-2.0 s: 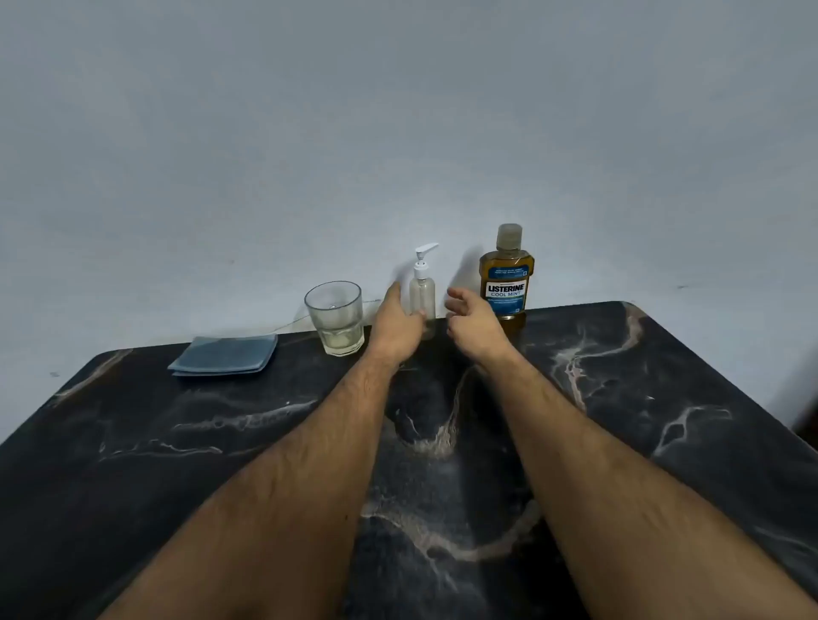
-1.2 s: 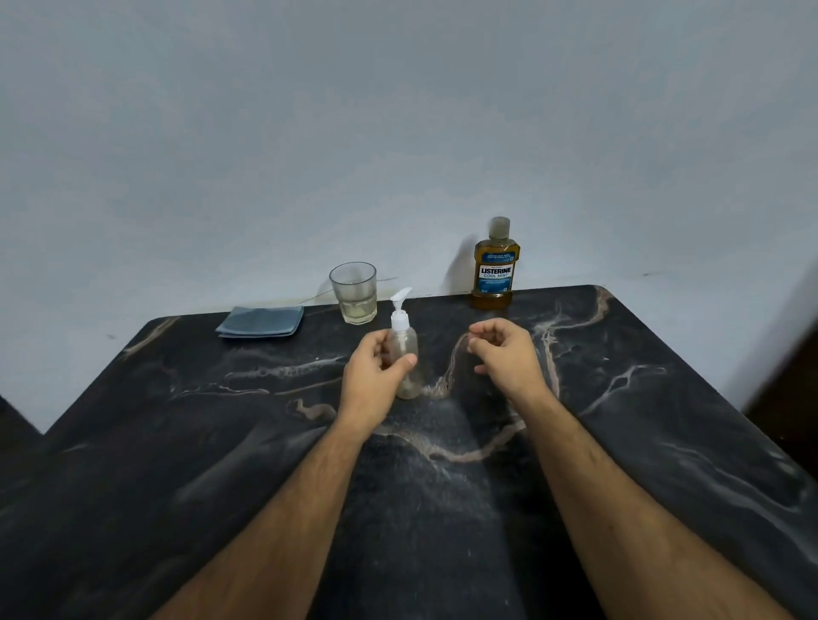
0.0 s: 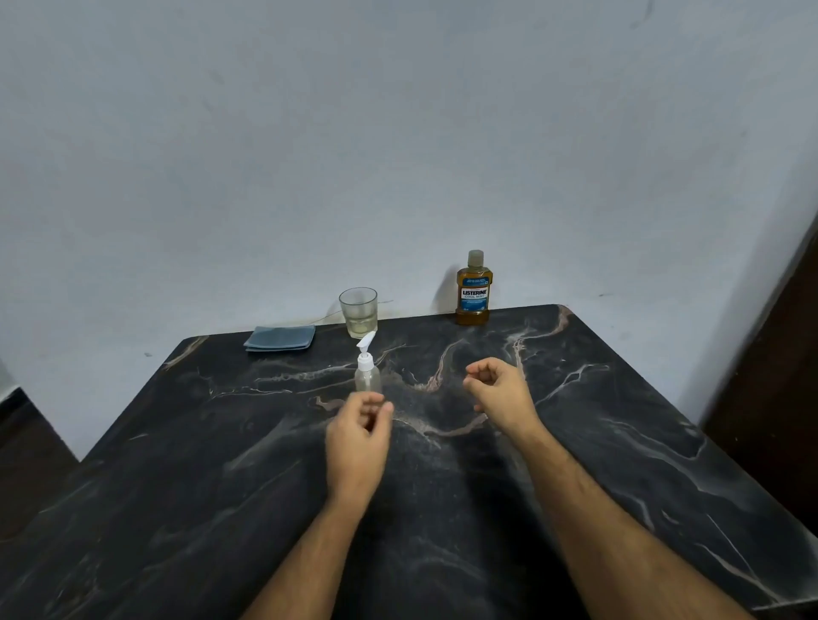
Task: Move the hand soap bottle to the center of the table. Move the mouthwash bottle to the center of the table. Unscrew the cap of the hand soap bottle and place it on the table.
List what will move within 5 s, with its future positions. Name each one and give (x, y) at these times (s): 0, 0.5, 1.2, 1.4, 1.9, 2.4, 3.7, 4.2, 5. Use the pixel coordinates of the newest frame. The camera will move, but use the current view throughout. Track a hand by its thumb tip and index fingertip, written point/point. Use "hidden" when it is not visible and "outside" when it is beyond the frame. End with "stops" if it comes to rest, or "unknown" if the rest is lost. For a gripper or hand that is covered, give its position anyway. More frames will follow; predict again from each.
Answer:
small clear soap bottle: (368, 387) (368, 387) (368, 387) (368, 387) (368, 387) (368, 387) (402, 442) (398, 463) (397, 462)
white pump head with tube: (366, 355) (366, 355) (366, 355) (366, 355) (366, 355) (366, 355) (390, 391) (384, 415) (377, 413)
Listerine mouthwash bottle: (474, 294) (474, 294) (477, 304) (483, 330) (483, 395) (478, 395) stops
translucent mouthwash cap: (476, 258) (476, 258) (483, 267) (489, 286) (489, 344) (481, 347) stops
left hand: (388, 405)/(384, 399) (463, 316)/(445, 301) (476, 308)/(477, 285) (474, 337)/(473, 305) (460, 416)/(456, 365) (456, 423)/(443, 375) (394, 402)/(403, 395) (392, 427)/(403, 416) (408, 428)/(392, 416)
right hand: (467, 380)/(466, 372) (496, 321)/(507, 302) (474, 308)/(481, 297) (479, 336)/(487, 321) (477, 405)/(487, 380) (476, 408)/(481, 377) (379, 456)/(383, 435) (372, 494)/(373, 474) (367, 492)/(374, 459)

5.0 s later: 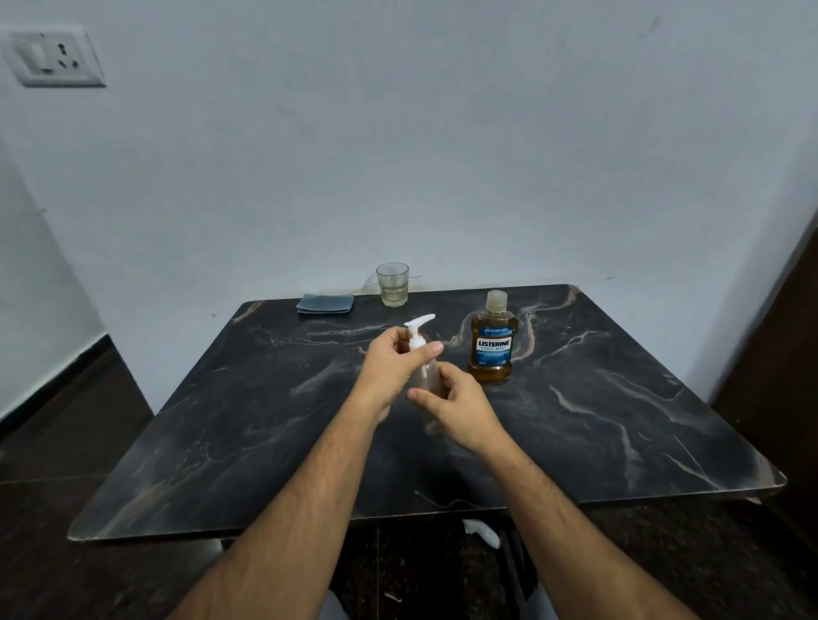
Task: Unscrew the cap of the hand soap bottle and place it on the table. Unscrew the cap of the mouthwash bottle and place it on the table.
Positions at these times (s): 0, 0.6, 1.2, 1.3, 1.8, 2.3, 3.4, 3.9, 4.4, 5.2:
small clear soap bottle: (428, 382) (429, 385) (436, 395) (438, 394) (437, 380) (422, 375) hidden hidden (428, 363) (428, 363)
white pump head with tube: (417, 336) (419, 343) (364, 311) (348, 304) (343, 366) (348, 370) (354, 377) stops
Listerine mouthwash bottle: (493, 344) (493, 344) (493, 344) (493, 344) (493, 344) (493, 344) (493, 344) (492, 347) (502, 368) (503, 368)
translucent mouthwash cap: (496, 300) (496, 300) (496, 300) (496, 300) (496, 300) (496, 300) (496, 300) (496, 301) (509, 319) (504, 320)
left hand: (440, 346)/(427, 339) (421, 356)/(423, 340) (369, 302)/(369, 302) (356, 297)/(356, 299) (350, 368)/(337, 370) (357, 368)/(337, 382) (468, 336)/(472, 332) (500, 300)/(485, 281) (512, 320)/(515, 306) (525, 320)/(499, 311)
right hand: (409, 389)/(414, 369) (412, 395)/(419, 376) (417, 408)/(427, 390) (419, 407)/(430, 389) (420, 389)/(432, 373) (407, 386)/(420, 367) (506, 353)/(521, 342) (490, 346)/(499, 327) (495, 366)/(502, 344) (492, 364)/(504, 347)

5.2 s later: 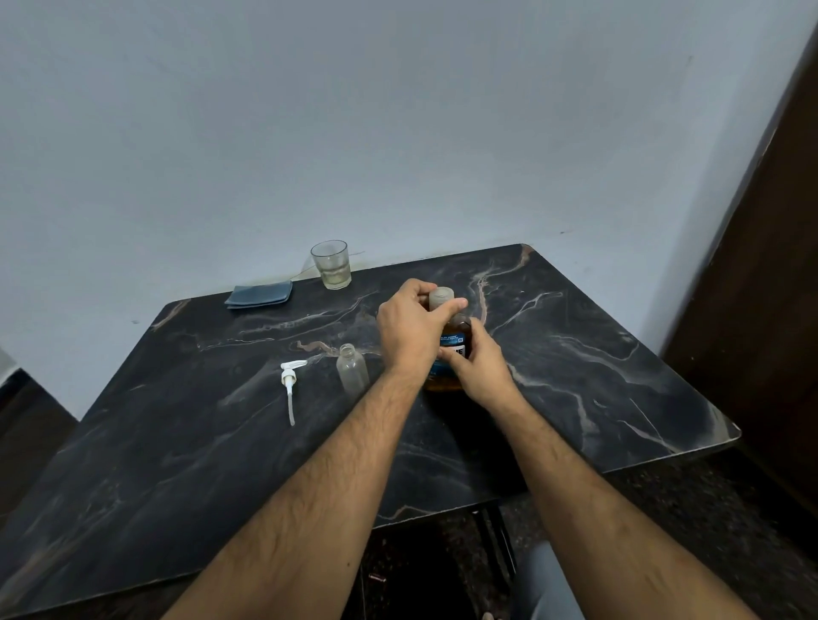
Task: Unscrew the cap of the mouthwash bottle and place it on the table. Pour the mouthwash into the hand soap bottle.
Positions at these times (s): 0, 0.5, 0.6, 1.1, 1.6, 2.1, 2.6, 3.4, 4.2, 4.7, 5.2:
small clear soap bottle: (353, 373) (353, 373) (353, 373) (353, 373) (353, 373) (353, 373) (353, 373) (353, 373) (350, 379) (371, 380) (360, 373)
Listerine mouthwash bottle: (450, 349) (445, 353) (446, 352) (443, 354) (444, 353) (443, 352) (444, 352) (443, 352) (443, 351) (430, 361) (435, 322)
translucent mouthwash cap: (441, 299) (443, 300) (443, 300) (441, 299) (440, 298) (436, 299) (445, 274) (506, 367) (499, 374) (495, 380) (495, 380)
left hand: (464, 296)/(436, 289) (446, 306)/(449, 288) (447, 307)/(448, 287) (469, 307)/(444, 269) (425, 318)/(429, 290) (426, 337)/(422, 307) (425, 338)/(423, 309) (426, 356)/(405, 313) (376, 384)/(333, 358) (397, 393)/(379, 353) (386, 382)/(370, 336)
right hand: (435, 348)/(448, 327) (436, 348)/(447, 328) (436, 349)/(449, 328) (433, 351)/(442, 325) (433, 352)/(442, 323) (444, 284)/(455, 275) (444, 272)/(444, 255) (507, 364)/(504, 344) (436, 368)/(452, 326) (415, 373)/(422, 343) (424, 340)/(422, 304)

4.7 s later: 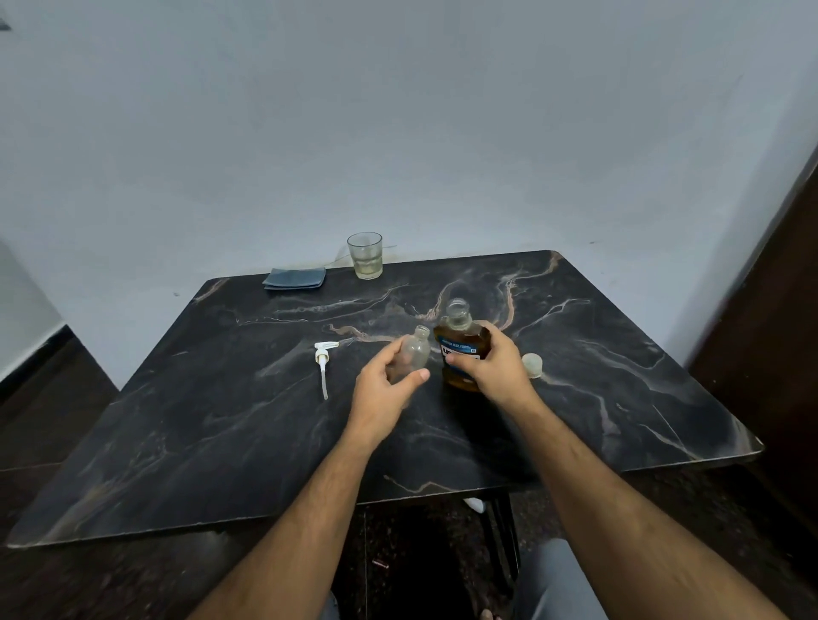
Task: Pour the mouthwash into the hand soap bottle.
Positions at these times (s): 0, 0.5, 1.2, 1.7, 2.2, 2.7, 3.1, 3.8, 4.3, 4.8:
small clear soap bottle: (409, 359) (410, 346) (399, 345) (397, 343) (398, 337) (399, 336) (399, 333) (401, 331) stops
Listerine mouthwash bottle: (461, 350) (472, 312) (472, 300) (473, 295) (475, 287) (477, 282) (477, 279) (476, 275) (476, 271) (476, 266)
left hand: (428, 377)/(413, 338) (424, 362)/(412, 318) (411, 359)/(400, 313) (406, 356)/(402, 313) (407, 351)/(405, 308) (408, 345)/(405, 303) (410, 343)/(406, 302) (409, 340)/(405, 301) stops
right hand: (446, 360)/(455, 332) (460, 328)/(461, 293) (470, 314)/(464, 277) (479, 305)/(464, 272) (485, 295)/(467, 263) (486, 289)/(465, 258) (484, 284)/(466, 255) (488, 280)/(468, 250) (488, 276)/(468, 247) (490, 270)/(468, 242)

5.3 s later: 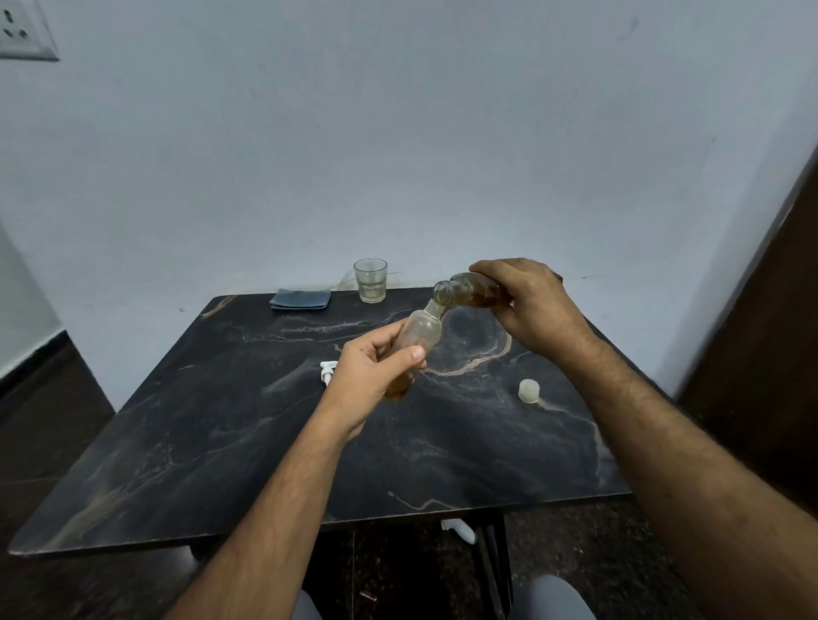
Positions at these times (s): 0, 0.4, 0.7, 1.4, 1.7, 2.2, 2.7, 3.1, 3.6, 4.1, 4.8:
small clear soap bottle: (415, 344) (414, 343) (411, 342) (408, 342) (408, 341) (409, 342) (408, 344) (414, 352) (420, 395) stops
Listerine mouthwash bottle: (482, 290) (481, 289) (476, 287) (469, 283) (470, 282) (470, 283) (469, 294) (476, 313) (505, 346) stops
left hand: (421, 351)/(419, 315) (420, 350)/(418, 314) (418, 349)/(416, 313) (414, 347)/(412, 310) (415, 346)/(413, 310) (416, 348)/(413, 311) (414, 350)/(412, 315) (421, 359)/(414, 324) (431, 406)/(416, 375) stops
right hand: (491, 294)/(474, 268) (494, 292)/(475, 264) (492, 287)/(472, 263) (488, 283)/(468, 259) (488, 281)/(468, 257) (488, 282)/(468, 257) (480, 299)/(463, 274) (468, 336)/(469, 300) (486, 347)/(509, 326) (495, 343)/(514, 322) (496, 343)/(536, 323)

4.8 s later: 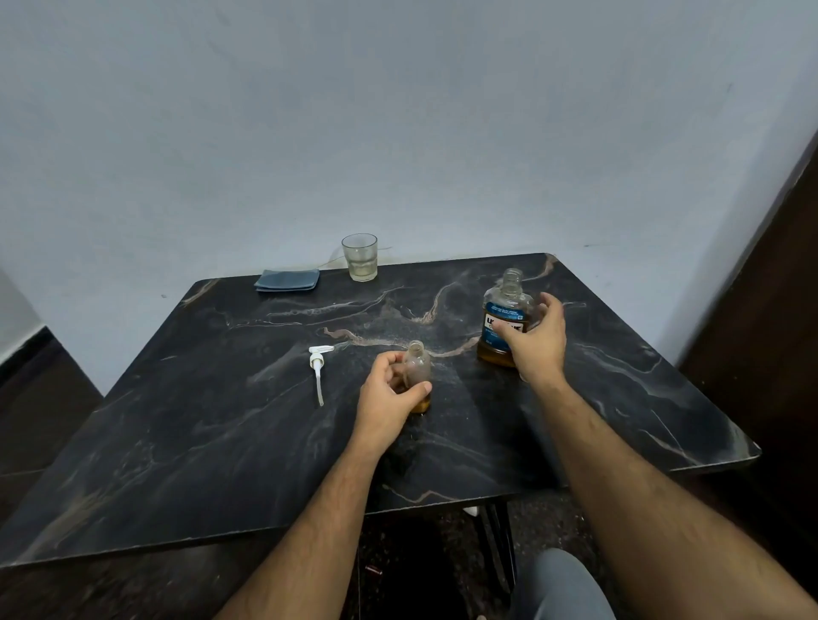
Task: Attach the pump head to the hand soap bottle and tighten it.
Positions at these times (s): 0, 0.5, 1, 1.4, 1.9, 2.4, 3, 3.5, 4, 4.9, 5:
white pump head with tube: (317, 362) (317, 362) (317, 359) (322, 348) (384, 290) (405, 288) (433, 276) (430, 287) (414, 338) stops
Listerine mouthwash bottle: (506, 325) (489, 323) stops
left hand: (430, 388)/(411, 359) (393, 393)/(384, 374) (325, 353)/(303, 361) (325, 350)/(321, 354) (388, 298)/(379, 285) (404, 298)/(405, 278) (425, 378)/(409, 346) (428, 372)/(411, 346) stops
right hand: (495, 322)/(538, 298) (441, 337)/(440, 340) (432, 341)/(426, 343) (429, 339)/(424, 343) (406, 296)/(407, 293) (406, 291)/(407, 286) (434, 272)/(437, 275) (429, 284)/(433, 284) (412, 345)/(410, 338) (418, 349)/(424, 298) (410, 350)/(428, 293)

